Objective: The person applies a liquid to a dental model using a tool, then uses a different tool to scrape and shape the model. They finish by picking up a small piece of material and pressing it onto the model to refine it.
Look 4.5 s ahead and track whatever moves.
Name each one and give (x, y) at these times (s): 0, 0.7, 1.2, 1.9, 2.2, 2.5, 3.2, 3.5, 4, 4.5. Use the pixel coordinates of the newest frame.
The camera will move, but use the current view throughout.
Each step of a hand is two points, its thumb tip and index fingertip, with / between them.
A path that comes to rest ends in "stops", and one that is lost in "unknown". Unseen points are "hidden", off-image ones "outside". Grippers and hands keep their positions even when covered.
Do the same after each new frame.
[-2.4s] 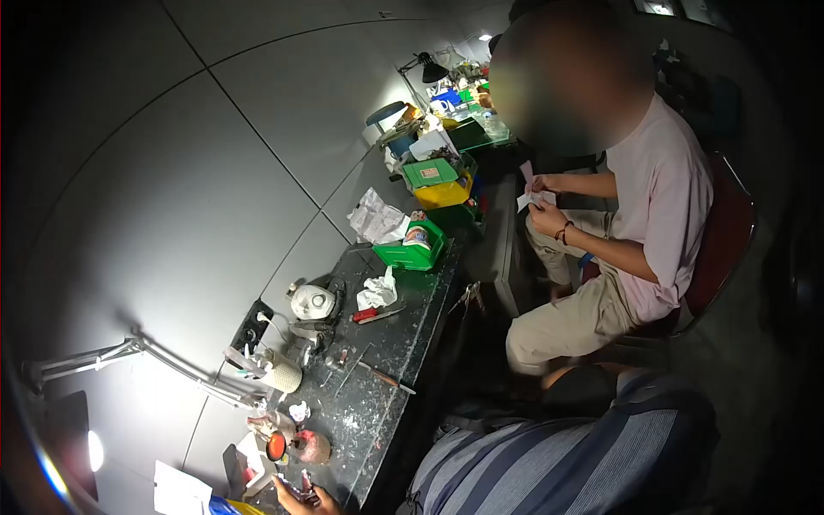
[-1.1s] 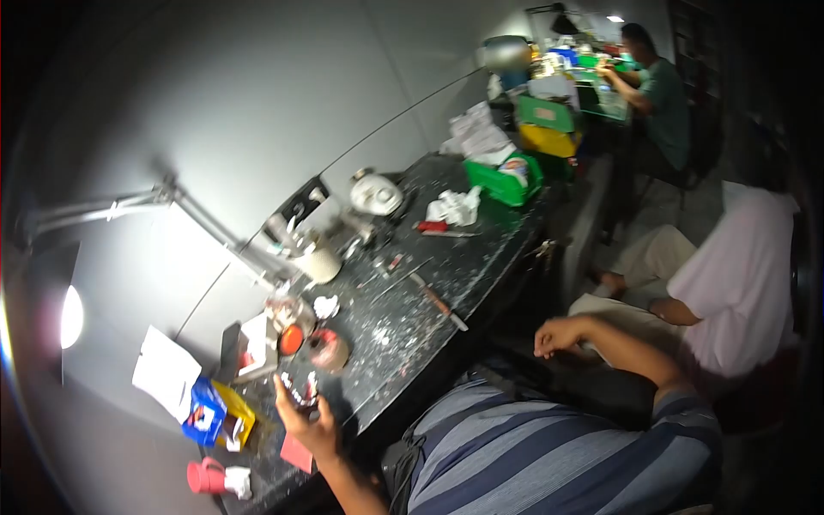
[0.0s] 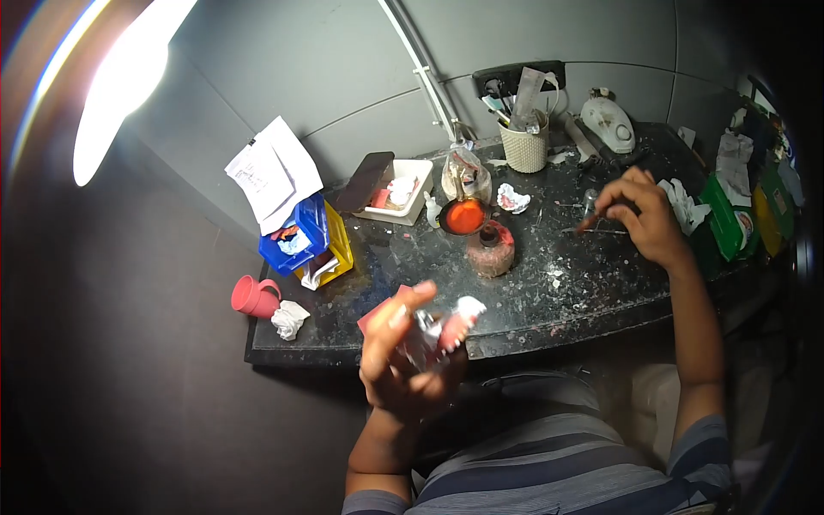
white dental model with pink wax: (444, 330) (417, 279) (442, 268) (442, 269) (429, 268) (432, 268) (439, 270) stops
wooden-handled wax knife: (595, 218) (549, 168) (541, 178) (545, 183) (563, 170) (543, 187) (530, 202) (512, 233) stops
left hand: (463, 324)/(390, 302) (441, 279)/(394, 251) (460, 278)/(419, 244) (460, 282)/(418, 243) (454, 282)/(404, 245) (454, 283)/(405, 247) (457, 287)/(414, 249) stops
right hand: (611, 213)/(608, 205) (537, 180)/(534, 164) (542, 181)/(538, 174) (542, 184)/(538, 183) (554, 177)/(548, 170) (545, 190)/(535, 179) (536, 201)/(527, 192) (512, 242)/(502, 229) stops

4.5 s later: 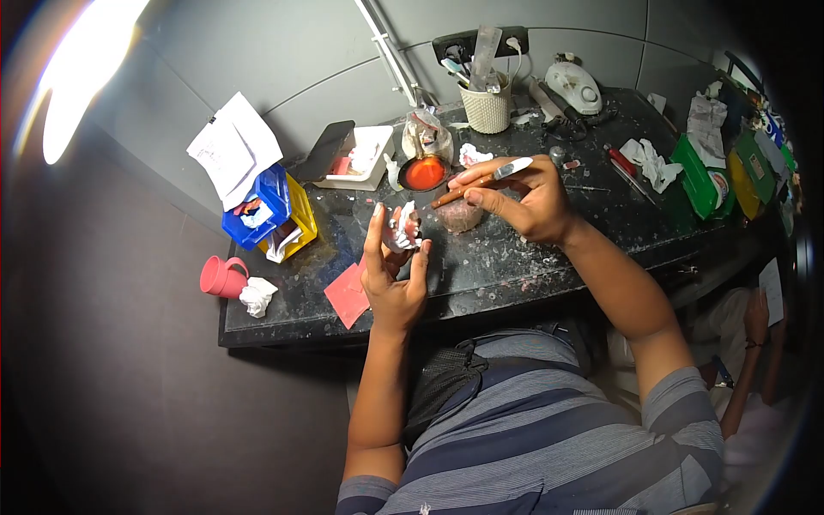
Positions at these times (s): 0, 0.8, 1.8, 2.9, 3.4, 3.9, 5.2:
white dental model with pink wax: (404, 227) (405, 227) (402, 231) (405, 234) (421, 239) (431, 237) hidden
wooden-handled wax knife: (472, 185) (474, 182) (494, 153) (472, 187) (500, 153) (493, 169) (478, 181)
left hand: (423, 246)/(378, 207) (423, 245)/(377, 206) (416, 247)/(372, 207) (416, 248)/(370, 208) (423, 261)/(394, 213) (429, 263)/(414, 216) unknown
right hand: (473, 193)/(464, 182) (478, 190)/(465, 178) (498, 160)/(486, 148) (482, 193)/(468, 179) (507, 149)/(499, 147) (504, 158)/(495, 157) (477, 186)/(472, 182)

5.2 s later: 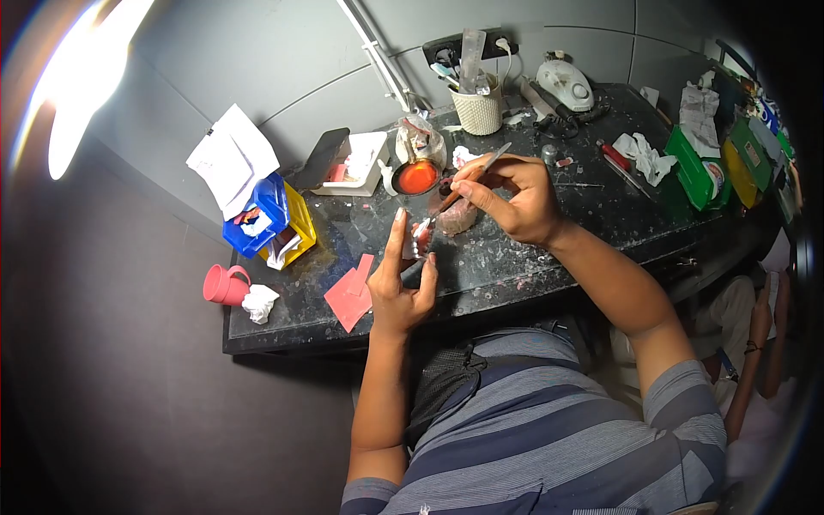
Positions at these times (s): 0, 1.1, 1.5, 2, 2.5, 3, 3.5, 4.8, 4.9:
white dental model with pink wax: hidden (416, 243) (417, 243) (418, 245) (418, 245) (418, 243) (399, 234) (381, 234) (380, 247)
wooden-handled wax knife: (466, 183) (500, 139) (501, 139) (501, 133) (498, 142) (509, 137) (509, 135) (605, 220) (612, 227)
right hand: (465, 188)/(460, 183) (489, 140)/(490, 144) (493, 139)/(492, 141) (491, 140)/(484, 140) (506, 129)/(499, 128) (499, 136)/(502, 131) (506, 133)/(506, 125) (668, 232)/(663, 225) (623, 227)/(614, 219)

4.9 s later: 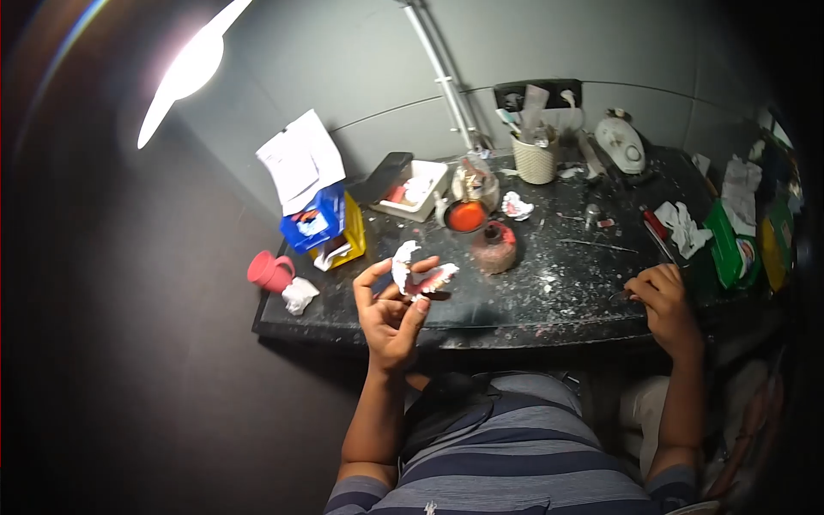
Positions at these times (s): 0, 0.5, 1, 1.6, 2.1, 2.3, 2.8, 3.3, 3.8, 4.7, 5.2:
white dental model with pink wax: (421, 273) (413, 259) (417, 245) (417, 246) (430, 255) (436, 260) (445, 272) stops
wooden-handled wax knife: (633, 294) (612, 283) (542, 145) (529, 179) (523, 183) (515, 193) (492, 216) (491, 215) (519, 191) (491, 221) (491, 225)
left hand: (425, 301)/(389, 260) (412, 284)/(385, 244) (406, 257)/(405, 233) (422, 266)/(409, 240) (449, 274)/(422, 240) (454, 278)/(424, 244) (461, 289)/(443, 249) stops
right hand: (644, 295)/(636, 287) (620, 281)/(605, 273) (538, 165)/(535, 154) (547, 167)/(536, 162) (536, 175)/(527, 168) (533, 182)/(519, 176) (503, 214)/(490, 206) (501, 214)/(490, 206) (535, 186)/(524, 178) (502, 221)/(492, 213) (503, 222)/(493, 214)

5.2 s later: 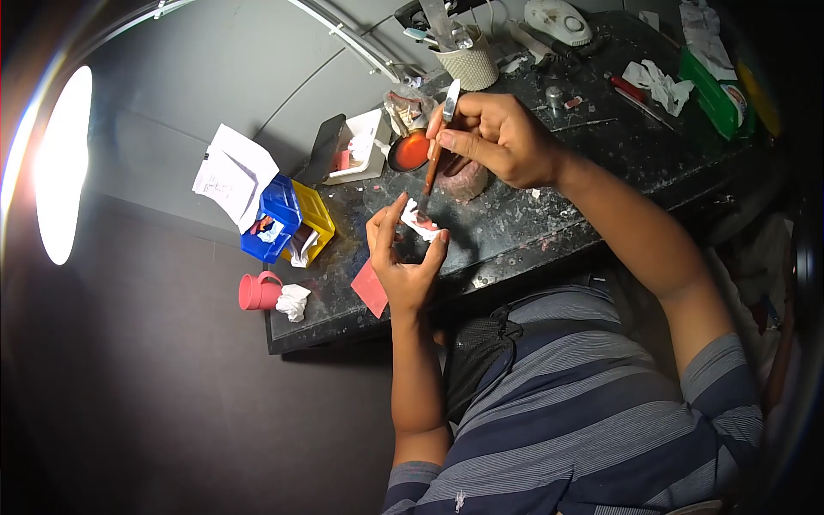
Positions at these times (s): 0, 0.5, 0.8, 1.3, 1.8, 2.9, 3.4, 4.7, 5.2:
white dental model with pink wax: (420, 221) (420, 221) (419, 221) (422, 220) (423, 220) (422, 222) (415, 230) (438, 251) (444, 255)
wooden-handled wax knife: (436, 149) (441, 152) (441, 154) (439, 152) (440, 153) (446, 128) (517, 138) stops
flat metal scalpel: (645, 109) (645, 109) (645, 109) (645, 109) (645, 109) (645, 109) (645, 109) (664, 117) (559, 189)
left hand: (440, 232)/(404, 198) (438, 232)/(404, 199) (436, 231)/(402, 198) (437, 232)/(404, 199) (436, 232)/(403, 199) (441, 234)/(409, 200) (417, 240)/(397, 202) (413, 270)/(449, 223) (418, 268)/(456, 226)
right hand: (444, 140)/(431, 137) (444, 144)/(432, 141) (448, 145)/(438, 143) (446, 144)/(434, 142) (448, 142)/(436, 141) (456, 114)/(453, 118) (527, 88)/(540, 96) (671, 131)/(671, 131) (529, 203)/(519, 193)

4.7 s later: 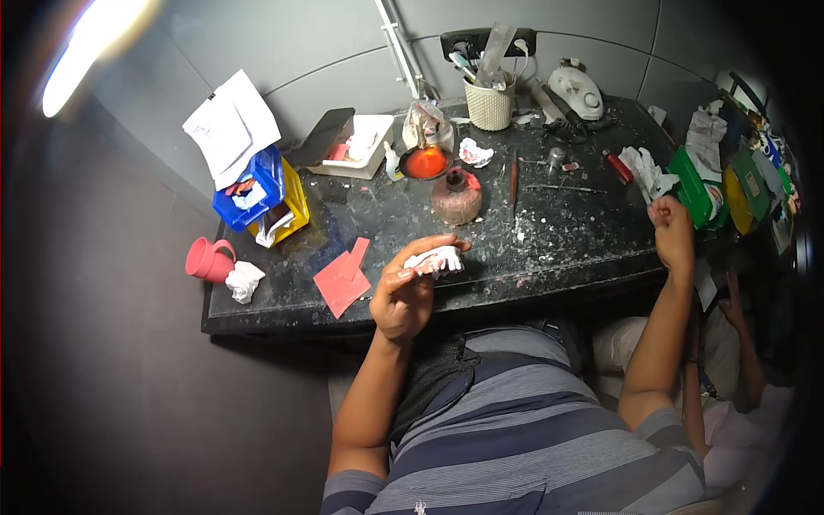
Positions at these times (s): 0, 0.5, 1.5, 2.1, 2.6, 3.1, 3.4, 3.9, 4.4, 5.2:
white dental model with pink wax: (434, 261) (437, 267) (438, 266) (440, 266) (446, 267) (444, 270) (445, 269) (444, 274) (449, 273) (447, 280)
flat metal scalpel: (648, 198) (570, 232) (511, 288) (515, 285) (532, 222) (524, 274) (521, 279) (516, 287) (576, 233) (521, 286)
left hand: (406, 274)/(448, 238) (411, 272)/(453, 243) (415, 274)/(453, 247) (413, 266)/(454, 249) (411, 256)/(456, 250) (409, 260)/(452, 250) (410, 260)/(451, 249) (407, 257)/(451, 253) (421, 261)/(464, 259) (416, 259)/(455, 260)
right hand: (648, 211)/(649, 211) (535, 237)/(528, 227) (475, 283)/(467, 267) (480, 276)/(469, 264) (510, 219)/(492, 220) (479, 271)/(472, 259) (475, 277)/(468, 262) (477, 275)/(465, 263) (541, 221)/(532, 207) (478, 280)/(470, 268)

